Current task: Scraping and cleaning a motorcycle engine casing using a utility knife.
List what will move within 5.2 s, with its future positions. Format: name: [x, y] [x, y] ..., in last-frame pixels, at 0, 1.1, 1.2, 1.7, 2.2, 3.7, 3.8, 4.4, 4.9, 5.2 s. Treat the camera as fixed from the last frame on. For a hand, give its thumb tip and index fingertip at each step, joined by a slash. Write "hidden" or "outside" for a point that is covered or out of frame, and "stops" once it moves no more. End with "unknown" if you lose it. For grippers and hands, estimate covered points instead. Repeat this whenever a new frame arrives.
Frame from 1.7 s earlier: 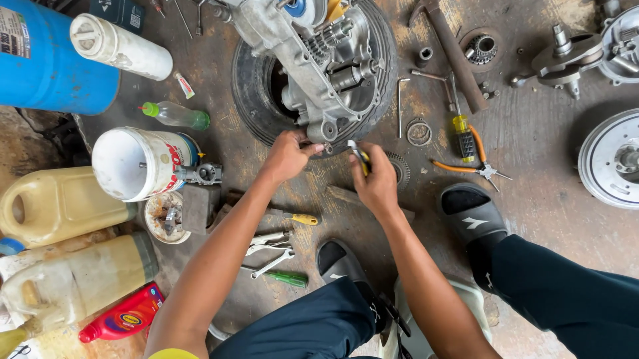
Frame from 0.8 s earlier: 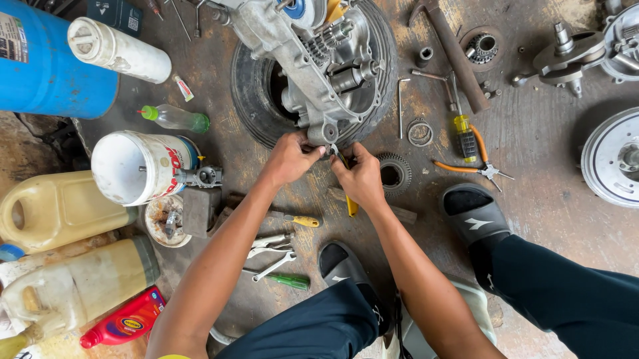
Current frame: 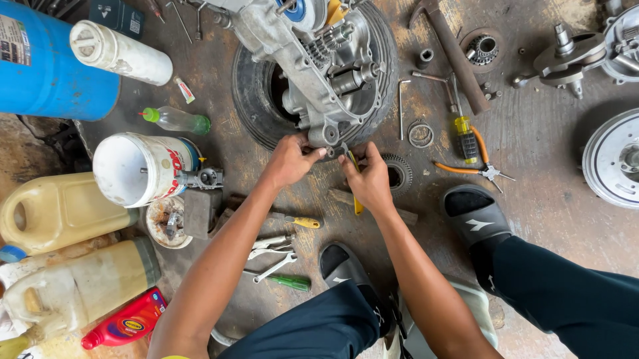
yellow utility knife: [354, 181] [375, 158] [374, 162] [370, 151] stops
right hand: [346, 158]/[350, 157] [359, 176]/[351, 153] [354, 170]/[351, 149] [343, 154]/[348, 147] [345, 155]/[346, 146] [343, 157]/[341, 151] [346, 156]/[344, 151] [347, 155]/[347, 149] [344, 157]/[346, 151] [342, 158]/[344, 152]

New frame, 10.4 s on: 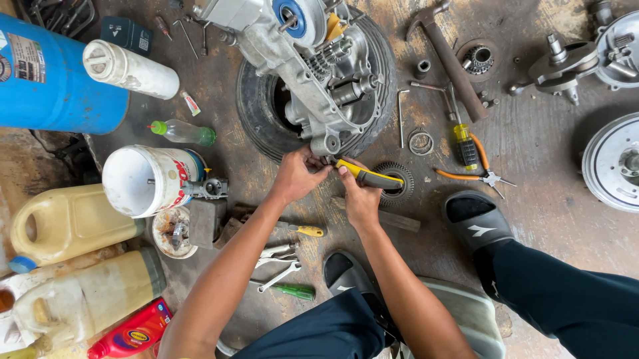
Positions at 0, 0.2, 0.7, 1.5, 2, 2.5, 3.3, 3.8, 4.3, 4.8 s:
yellow utility knife: [367, 177] [366, 177] [368, 175] [374, 172] [374, 162] [370, 159] [366, 160] [374, 180] [366, 185] [360, 187]
right hand: [343, 169]/[345, 159] [341, 172]/[344, 162] [340, 170]/[345, 163] [351, 166]/[353, 159] [351, 159]/[347, 163] [352, 154]/[351, 166] [354, 152]/[352, 166] [353, 169]/[353, 162] [349, 169]/[355, 158] [342, 170]/[351, 166]

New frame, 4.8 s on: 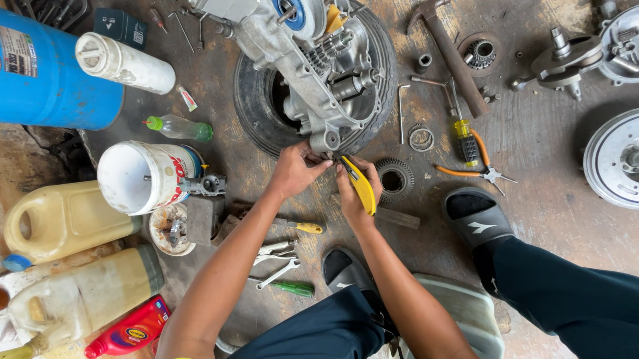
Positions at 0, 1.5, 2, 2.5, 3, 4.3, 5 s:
yellow utility knife: [360, 183] [358, 186] [359, 185] [358, 187] [358, 189] [382, 183] [384, 176]
left hand: [328, 165]/[324, 155] [328, 165]/[325, 158] [328, 164]/[326, 158] [323, 165]/[320, 160] [327, 167]/[323, 161] [332, 160]/[332, 162] [336, 152]/[327, 158]
right hand: [342, 167]/[351, 162] [342, 169]/[350, 167] [341, 171]/[350, 169] [341, 170]/[348, 167] [339, 171]/[345, 166] [364, 165]/[371, 161] [363, 159]/[372, 152]

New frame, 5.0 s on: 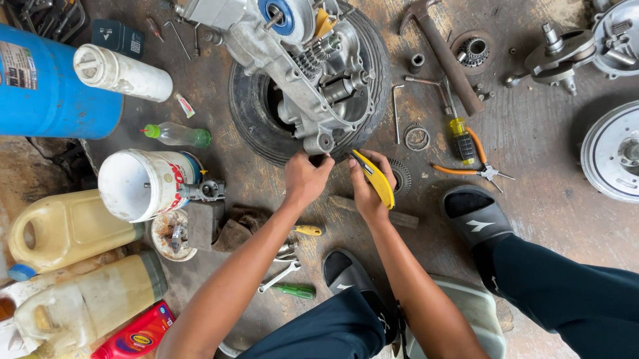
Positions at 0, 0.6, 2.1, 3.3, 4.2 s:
yellow utility knife: [375, 177] [379, 171] [373, 162] [377, 158] [375, 164]
left hand: [328, 155]/[319, 161] [328, 161]/[319, 165] [330, 175]/[321, 158] [325, 176]/[319, 157] [327, 158]/[321, 160]

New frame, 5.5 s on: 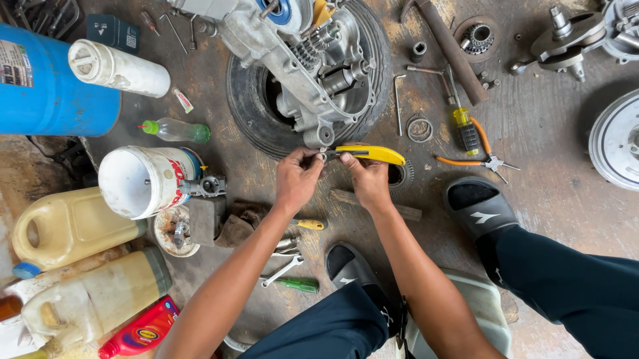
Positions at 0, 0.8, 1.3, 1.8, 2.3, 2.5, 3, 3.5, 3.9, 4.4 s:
yellow utility knife: [370, 153] [370, 158] [366, 160] [368, 160] [375, 159] [372, 158] [375, 169] [376, 173] [373, 174] [365, 183]
left hand: [320, 160]/[322, 156] [318, 157]/[321, 156] [317, 156]/[318, 155] [318, 157]/[318, 155] [327, 159]/[319, 159] [327, 157]/[323, 155] [321, 149]/[317, 145] stops
right hand: [344, 156]/[346, 148] [341, 162]/[346, 153] [338, 167]/[340, 158] [338, 165]/[341, 158] [354, 157]/[353, 159] [351, 157]/[349, 159] [349, 162]/[352, 164] [347, 163]/[352, 165] [345, 162]/[352, 160] [344, 166]/[348, 165]

